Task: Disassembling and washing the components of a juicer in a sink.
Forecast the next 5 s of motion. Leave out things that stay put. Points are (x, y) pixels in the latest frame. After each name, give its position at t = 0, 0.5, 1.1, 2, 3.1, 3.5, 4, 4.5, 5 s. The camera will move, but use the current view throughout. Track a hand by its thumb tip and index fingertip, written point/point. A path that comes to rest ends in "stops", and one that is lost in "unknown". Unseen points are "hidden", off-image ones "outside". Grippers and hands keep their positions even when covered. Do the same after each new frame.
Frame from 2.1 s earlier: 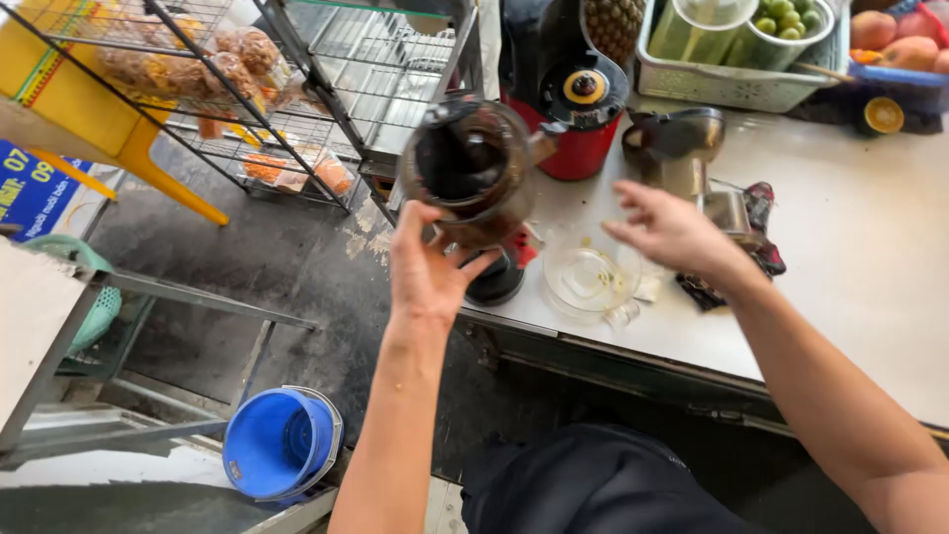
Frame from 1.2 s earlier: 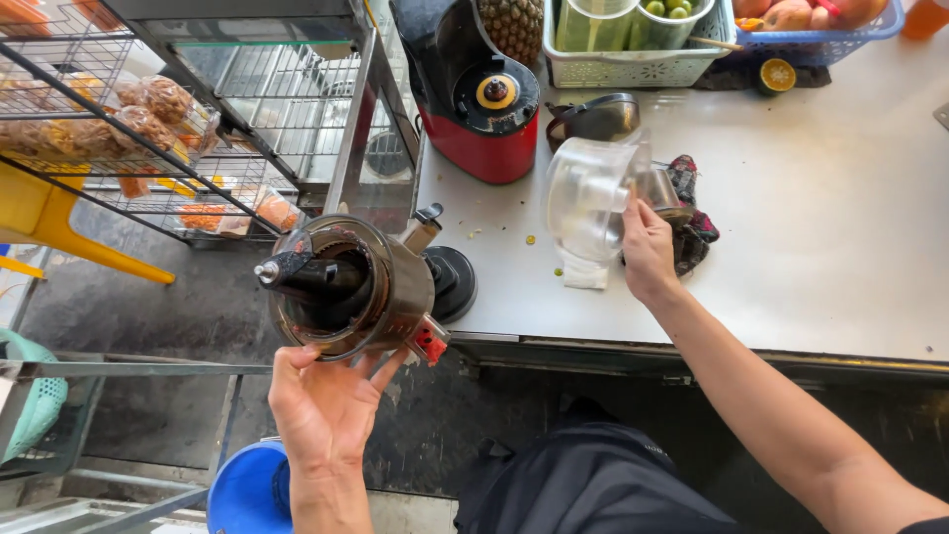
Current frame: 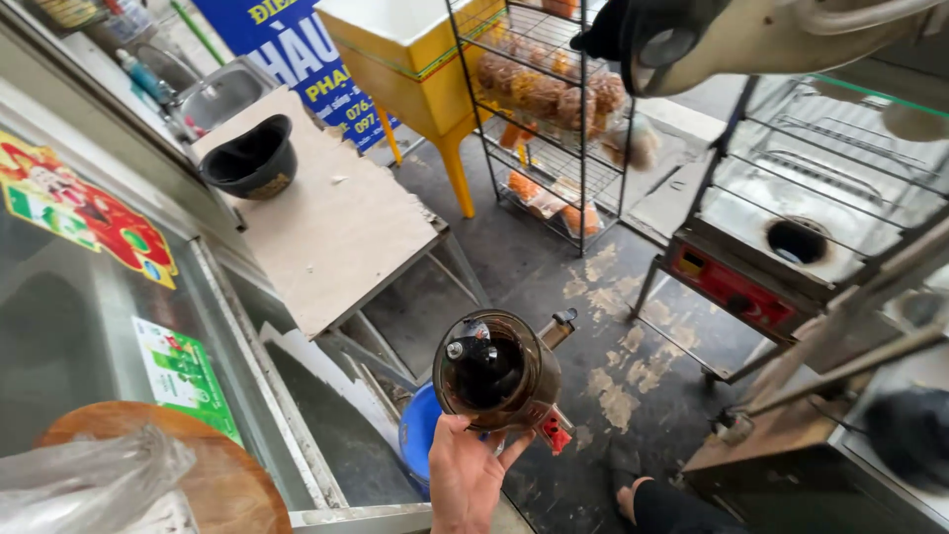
smoky juicer drum with black auger: (497, 371) (379, 361) (335, 213) (225, 279) (250, 285) (234, 288) stops
smoky juicer lid with feed chute: (727, 37) (531, 147) (395, 115) (210, 240) (226, 263) stops
clear plastic pitcher: hidden (558, 78) (408, 50) (194, 153) (236, 173) (237, 198) (212, 165) (251, 236) (243, 227)
left hand: (462, 418)/(484, 391) (360, 378)/(380, 360) (336, 184)/(337, 188) (219, 233)/(222, 240) (248, 231)/(246, 246) (247, 201)/(240, 211) (222, 164)/(210, 178) (259, 232)/(255, 249) (251, 227)/(245, 242)
right hand: (817, 166)/(825, 156) (593, 54)/(584, 74) (426, 48)/(424, 70) (217, 163)/(218, 180) (242, 181)/(253, 187) (243, 205)/(254, 210) (201, 174)/(176, 160) (225, 172)/(206, 183) (255, 207)/(247, 210)

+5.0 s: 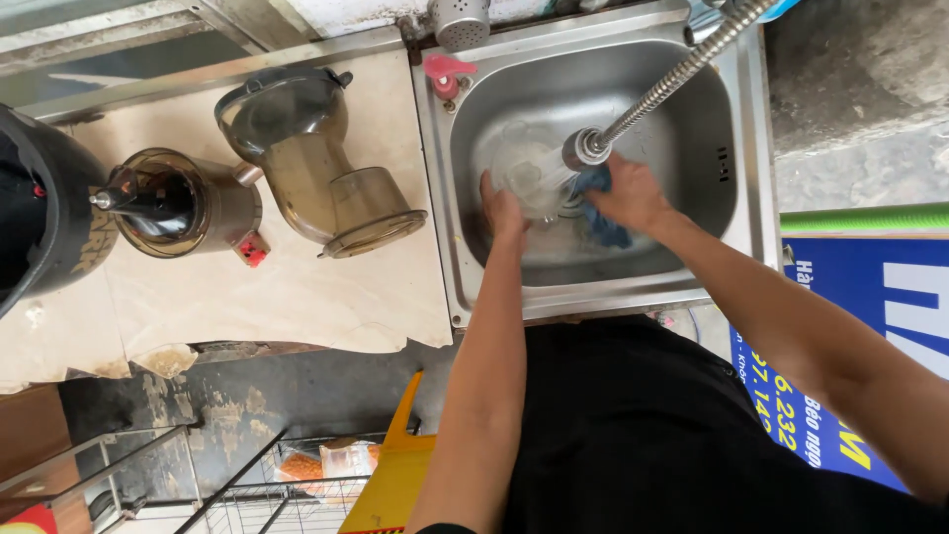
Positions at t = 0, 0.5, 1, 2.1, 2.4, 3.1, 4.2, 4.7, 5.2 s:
clear plastic pitcher: (529, 168) (531, 166) (534, 161) (547, 162) (529, 150) (514, 162) (542, 190) (529, 150) (538, 166)
blue cleaning cloth: (601, 205) (538, 196) (546, 188) (544, 218) (565, 205) (612, 216) (564, 194) (527, 190) (554, 181)
left hand: (505, 193)/(485, 170) (505, 173)/(488, 159) (503, 172)/(484, 159) (534, 155)/(496, 140) (536, 170)/(488, 136) (498, 178)/(465, 176) (537, 186)/(503, 151) (548, 169)/(482, 167) (542, 160)/(484, 150)
right hand: (583, 201)/(589, 180) (538, 207)/(546, 205) (538, 205)/(536, 196) (556, 222)/(545, 202) (587, 206)/(574, 203) (612, 215)/(616, 197) (560, 216)/(553, 209) (533, 222)/(526, 202) (549, 196)/(547, 190)

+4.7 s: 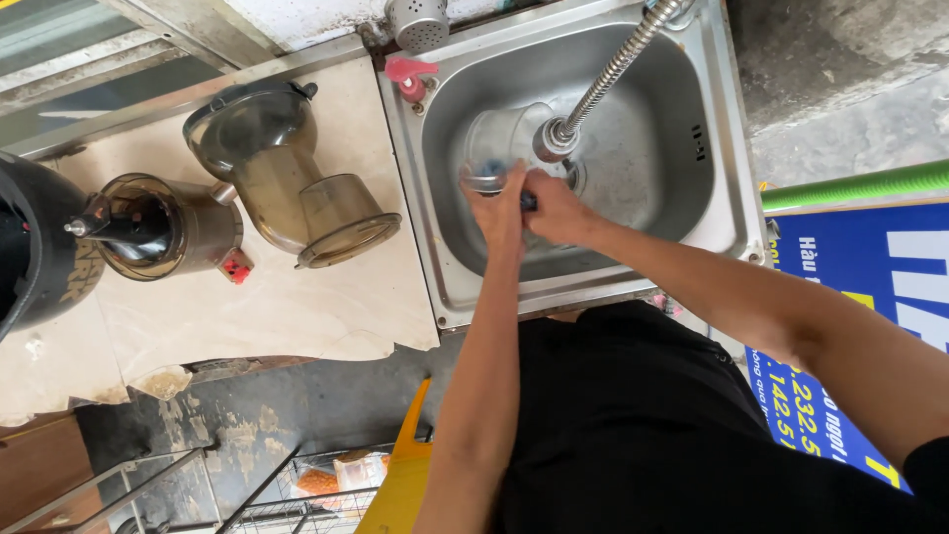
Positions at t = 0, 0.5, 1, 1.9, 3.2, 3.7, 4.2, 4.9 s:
clear plastic pitcher: (507, 145) (518, 161) (513, 165) (538, 164) (529, 176) (531, 173) (499, 160) (519, 172)
blue cleaning cloth: (512, 185) (540, 173) (519, 199) (533, 129) (541, 189) (592, 212) (558, 191) (547, 191)
left hand: (527, 162)/(463, 167) (520, 154)/(464, 150) (506, 167)/(464, 138) (512, 154)/(477, 155) (503, 155)/(476, 161) (497, 147)/(489, 162) (465, 167)/(499, 178) (478, 181)/(520, 186)
right hand: (519, 217)/(510, 197) (534, 190)/(531, 184) (535, 208)/(518, 196) (563, 157)/(543, 137) (577, 183)/(557, 184) (585, 228)/(583, 205) (563, 187)/(558, 155) (547, 170)/(555, 150)

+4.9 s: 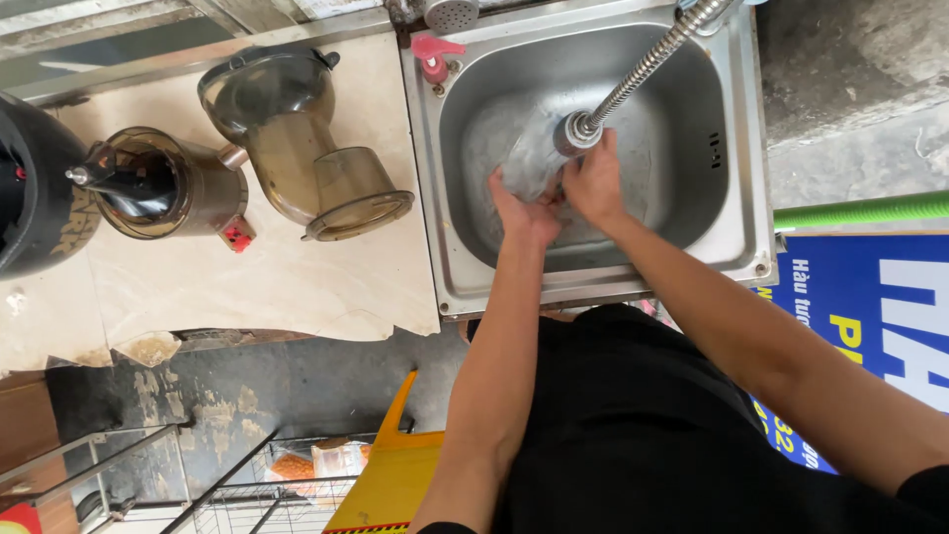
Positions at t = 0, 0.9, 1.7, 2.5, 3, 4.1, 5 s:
clear plastic pitcher: (534, 160) (522, 147) (529, 164) (528, 178) (533, 171) (520, 164) (524, 140)
blue cleaning cloth: (560, 181) (593, 167) (593, 167) (553, 137) (516, 179) (546, 146) (548, 151)
flexible metal faucet with spray head: (577, 132) (598, 117) (606, 66) (588, 87) stops
left hand: (493, 164)/(532, 175) (507, 189)/(479, 153) (501, 189)/(484, 159) (505, 193)/(486, 159) (514, 186)/(501, 157) (536, 148)/(495, 148) (519, 152)/(484, 124)
right hand: (561, 161)/(572, 141) (579, 134)/(583, 95) (593, 92)/(603, 40) (548, 154)/(565, 152) (517, 190)/(519, 176) (526, 192)/(532, 151) (524, 168)/(544, 119)

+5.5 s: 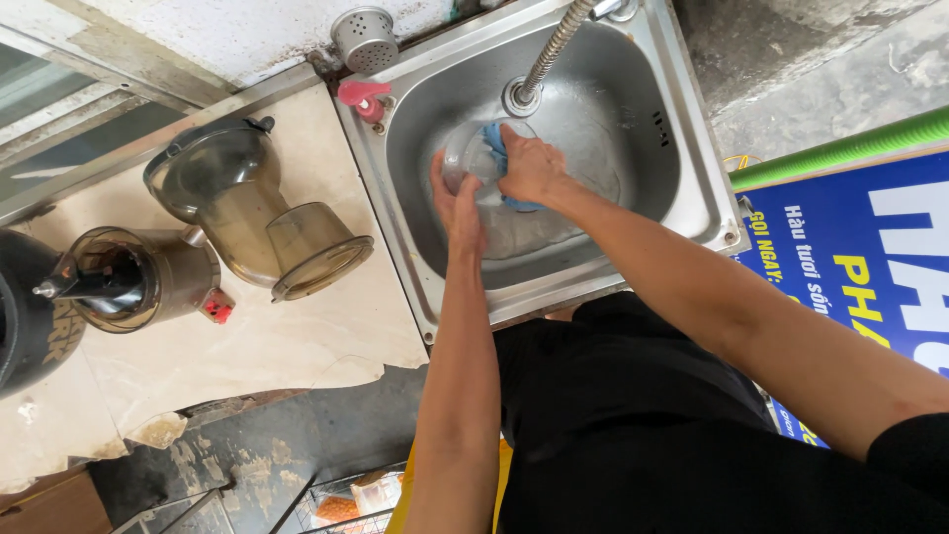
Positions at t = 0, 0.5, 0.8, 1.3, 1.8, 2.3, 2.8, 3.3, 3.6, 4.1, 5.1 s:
clear plastic pitcher: (480, 160) (478, 163) (477, 167) (476, 173) (469, 175) (469, 171) (470, 169) (475, 168) (480, 178) (471, 181) (467, 165)
blue cleaning cloth: (506, 163) (514, 166) (530, 192) (582, 166) (557, 190) (560, 217) (560, 217) (505, 199) (493, 211) (485, 208) (490, 202)
flexible metal faucet with spray head: (520, 96) (520, 96) (520, 96) (520, 96) (520, 96) (520, 96) (496, 148) stops
left hand: (485, 180)/(443, 148) (484, 183)/(443, 153) (474, 182)/(436, 158) (458, 197)/(436, 177) (457, 198)/(443, 190) (452, 201)/(467, 197) (476, 201)/(441, 188) (451, 182)/(428, 175) (459, 178)/(433, 166) (453, 170)/(423, 175) (486, 171)/(428, 170)
right hand: (502, 180)/(501, 136) (508, 182)/(507, 144) (518, 196)/(529, 180) (570, 168)/(586, 161) (546, 188)/(554, 163) (527, 143)/(546, 81) (493, 179)/(513, 136) (511, 209)/(521, 175) (516, 240)/(496, 210) (509, 243)/(506, 244) (502, 216)/(501, 205)

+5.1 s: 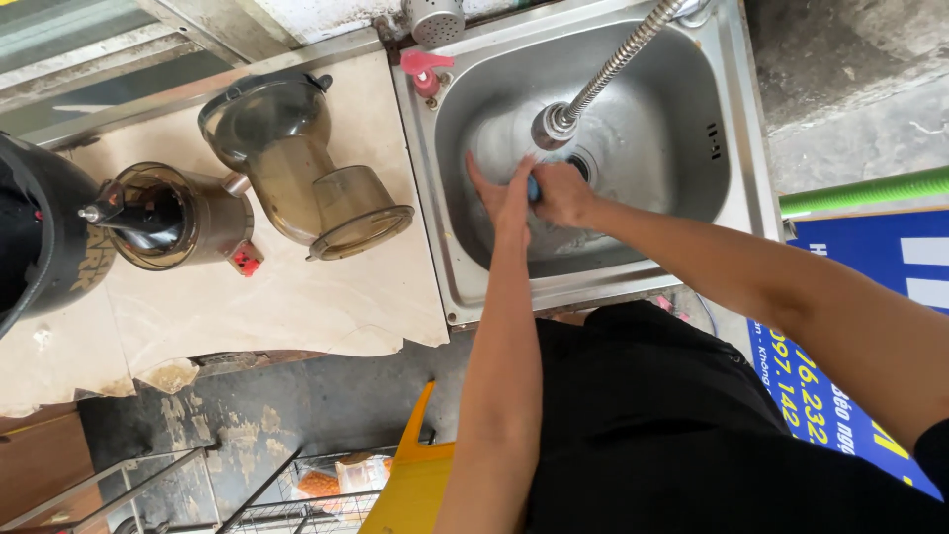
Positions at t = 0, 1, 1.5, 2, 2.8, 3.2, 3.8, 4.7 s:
clear plastic pitcher: (512, 148) (510, 146) (540, 177) (523, 159) (534, 145) (509, 148) (525, 141) (519, 136)
blue cleaning cloth: (535, 187) (537, 184) (540, 113) (491, 124) stops
flexible metal faucet with spray head: (553, 126) (553, 126) (553, 126) (557, 145) (571, 124) (577, 126) (602, 149) (602, 150)
left hand: (532, 157)/(470, 149) (534, 159)/(474, 133) (517, 147)/(498, 169) (507, 174)/(485, 167) (510, 159)/(480, 168) (515, 148)/(463, 157) (523, 171)/(533, 164) (513, 169)/(522, 155)
right hand: (535, 206)/(536, 194) (533, 212)/(514, 193) (571, 144)/(572, 136) (545, 161)/(536, 127) (558, 138)/(552, 114) (568, 139)/(564, 114) (605, 161)/(595, 134) (603, 160)/(592, 137)

